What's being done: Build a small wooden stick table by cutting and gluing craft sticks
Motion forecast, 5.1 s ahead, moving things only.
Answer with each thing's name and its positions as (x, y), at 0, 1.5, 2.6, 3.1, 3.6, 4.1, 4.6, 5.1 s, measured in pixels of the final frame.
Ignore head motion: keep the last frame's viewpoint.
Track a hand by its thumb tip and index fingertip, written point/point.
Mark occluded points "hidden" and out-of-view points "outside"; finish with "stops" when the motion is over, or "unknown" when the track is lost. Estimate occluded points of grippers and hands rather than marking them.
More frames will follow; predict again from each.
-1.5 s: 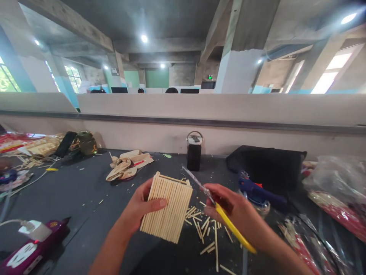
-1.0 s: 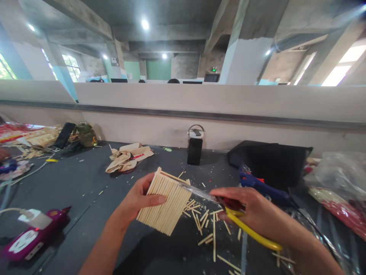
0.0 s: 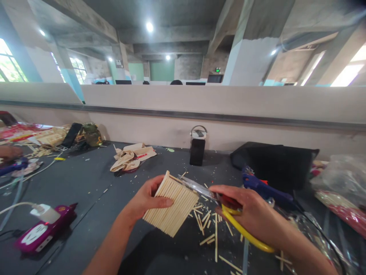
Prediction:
small wooden stick table: (171, 205) (173, 208) (177, 217) (183, 222) (183, 229) (178, 204) (183, 210) (183, 213)
scissors with yellow and red handles: (222, 205) (208, 228) stops
left hand: (172, 204)/(176, 185) (165, 219)/(179, 200) (165, 225)/(182, 205) (166, 236)/(185, 214) (167, 241)/(186, 223) (180, 217)/(181, 205) (190, 213)/(186, 195) (174, 203)/(180, 194)
right hand: (218, 206)/(208, 193) (191, 193)/(194, 202) (203, 193)/(206, 205) (215, 185)/(224, 205) (197, 196)/(203, 209) (190, 213)/(190, 190) (190, 208)/(190, 201) (187, 219)/(188, 207)

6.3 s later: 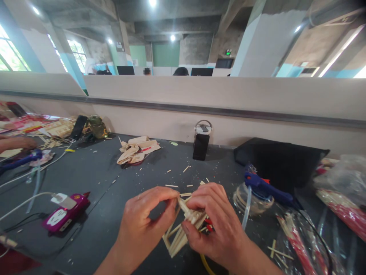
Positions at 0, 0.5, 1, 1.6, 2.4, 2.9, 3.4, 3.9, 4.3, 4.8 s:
left hand: (172, 202)/(182, 203) (175, 204)/(184, 206) (175, 204)/(180, 202) (173, 202)/(182, 205) (173, 199)/(180, 199) (170, 199)/(179, 203) (173, 201)/(178, 199) (168, 201)/(177, 204) (172, 202)/(176, 202) (165, 200)/(174, 203)

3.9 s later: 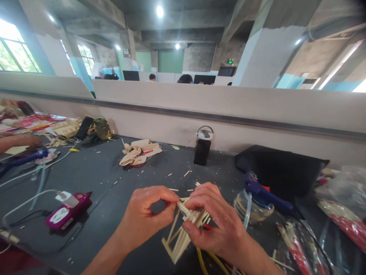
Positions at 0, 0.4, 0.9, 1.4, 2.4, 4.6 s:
small wooden stick table: (182, 231) (181, 231) (180, 232) (177, 227) (178, 205) (186, 160)
left hand: (171, 202)/(179, 206) (175, 204)/(179, 204) (168, 201)/(177, 205) (173, 188)/(174, 207) (180, 219)/(180, 223) unknown
right hand: (186, 218)/(188, 211) (187, 217)/(189, 209) (185, 217)/(187, 210) (188, 211)/(187, 206) (182, 196)/(178, 187) (206, 176)/(201, 190)

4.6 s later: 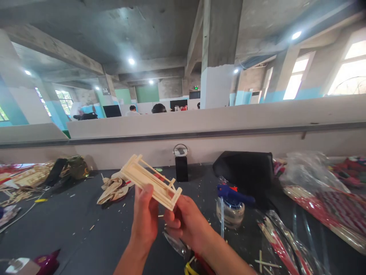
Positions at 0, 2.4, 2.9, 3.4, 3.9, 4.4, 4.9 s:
small wooden stick table: (151, 182) (142, 180) stops
right hand: (168, 193)/(168, 207) (157, 210)/(160, 212) (169, 207)/(163, 212) (163, 208)/(161, 214) (164, 207)/(162, 215) stops

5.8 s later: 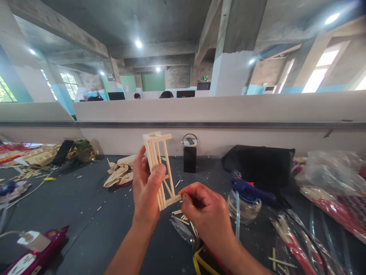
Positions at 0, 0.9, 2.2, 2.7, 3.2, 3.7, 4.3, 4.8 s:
left hand: (161, 164)/(152, 150) (159, 163)/(145, 150) (149, 163)/(148, 155) (150, 161)/(159, 161) (155, 162)/(163, 166) (151, 159)/(162, 163) (153, 161)/(162, 165) (158, 162)/(166, 167)
right hand: (187, 196)/(181, 201) (179, 196)/(178, 198) (191, 186)/(184, 191) (196, 189)/(196, 208) (179, 190)/(181, 210) (192, 191)/(187, 202) (178, 191)/(177, 198) (187, 194)/(187, 204)

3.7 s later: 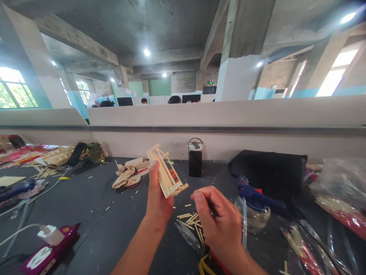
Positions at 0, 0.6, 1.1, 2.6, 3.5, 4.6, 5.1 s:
small wooden stick table: (166, 171) (167, 172) (170, 173) (163, 178) (157, 263) (151, 259) (151, 259)
left hand: (158, 162)/(168, 166) (161, 164)/(169, 168) (165, 164)/(173, 170) (148, 167)/(175, 166) outside/(162, 227) outside/(200, 241) outside
right hand: (197, 194)/(193, 205) (184, 193)/(183, 201) (193, 196)/(193, 207) unknown

